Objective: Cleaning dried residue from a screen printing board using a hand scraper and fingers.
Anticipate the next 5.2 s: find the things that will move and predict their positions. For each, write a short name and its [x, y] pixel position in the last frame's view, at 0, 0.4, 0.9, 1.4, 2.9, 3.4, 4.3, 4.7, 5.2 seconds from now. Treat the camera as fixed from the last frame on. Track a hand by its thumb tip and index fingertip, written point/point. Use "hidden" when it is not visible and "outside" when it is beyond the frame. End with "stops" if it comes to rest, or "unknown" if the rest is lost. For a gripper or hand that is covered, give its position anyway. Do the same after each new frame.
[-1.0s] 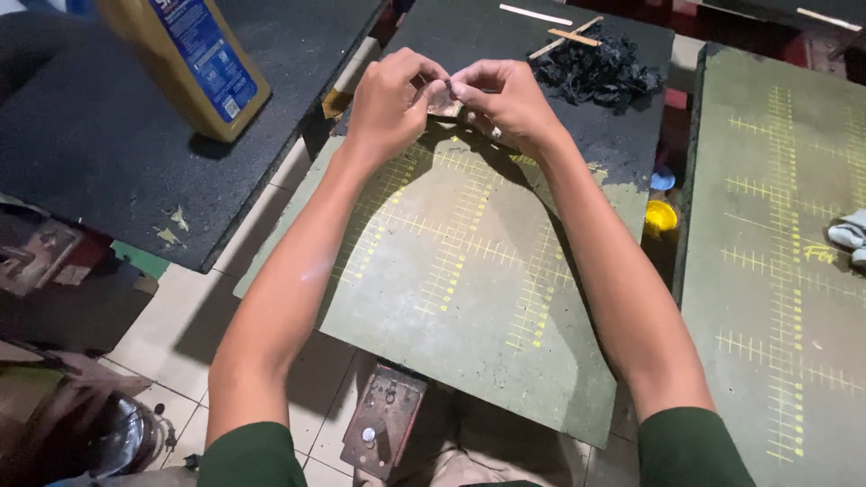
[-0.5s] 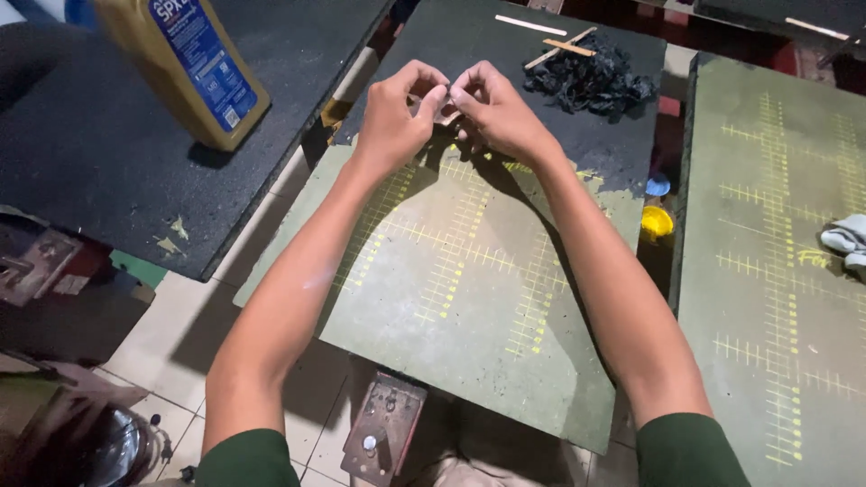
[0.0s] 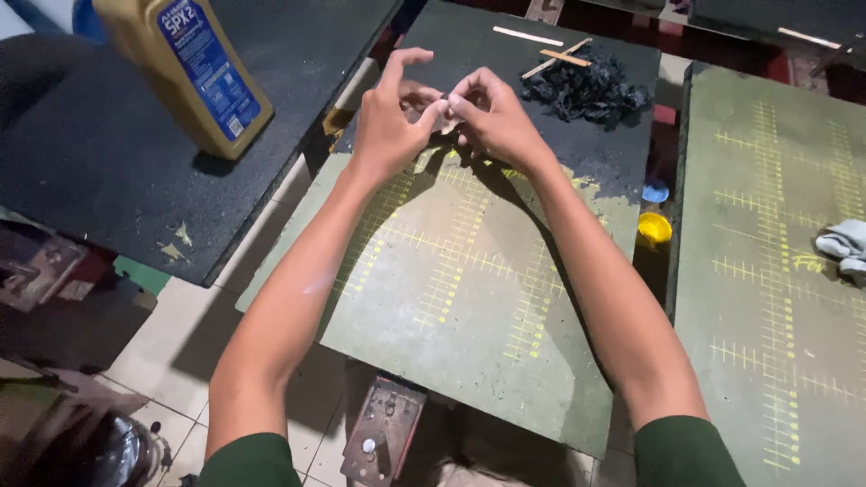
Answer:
hand scraper with worn white handle: [448, 124] [448, 129] [440, 129] [439, 130] [459, 130] [463, 131] [470, 130] stops
left hand: [443, 107]/[436, 65] [429, 91]/[430, 97] [426, 85]/[412, 114] [426, 112]/[412, 122] [448, 111]/[459, 95] [464, 130]/[454, 71] [414, 111]/[434, 93] [428, 119]/[442, 111] [431, 119]/[445, 114]
right hand: [450, 97]/[459, 101] [443, 105]/[442, 100] [439, 104]/[438, 104] [440, 107]/[434, 108] [450, 102]/[460, 82] [474, 89]/[480, 70] [484, 83]/[498, 63] [498, 69]/[520, 71] [507, 69]/[519, 62]

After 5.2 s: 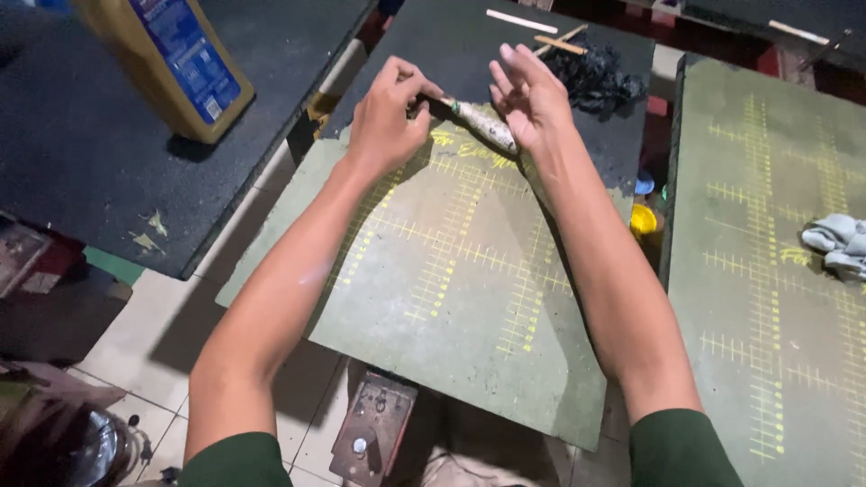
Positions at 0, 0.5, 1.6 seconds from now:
left hand: [423, 103]/[437, 99] [428, 107]/[440, 100] [432, 120]/[437, 99]
right hand: [502, 53]/[514, 46] [506, 51]/[521, 59] [524, 32]/[579, 13]

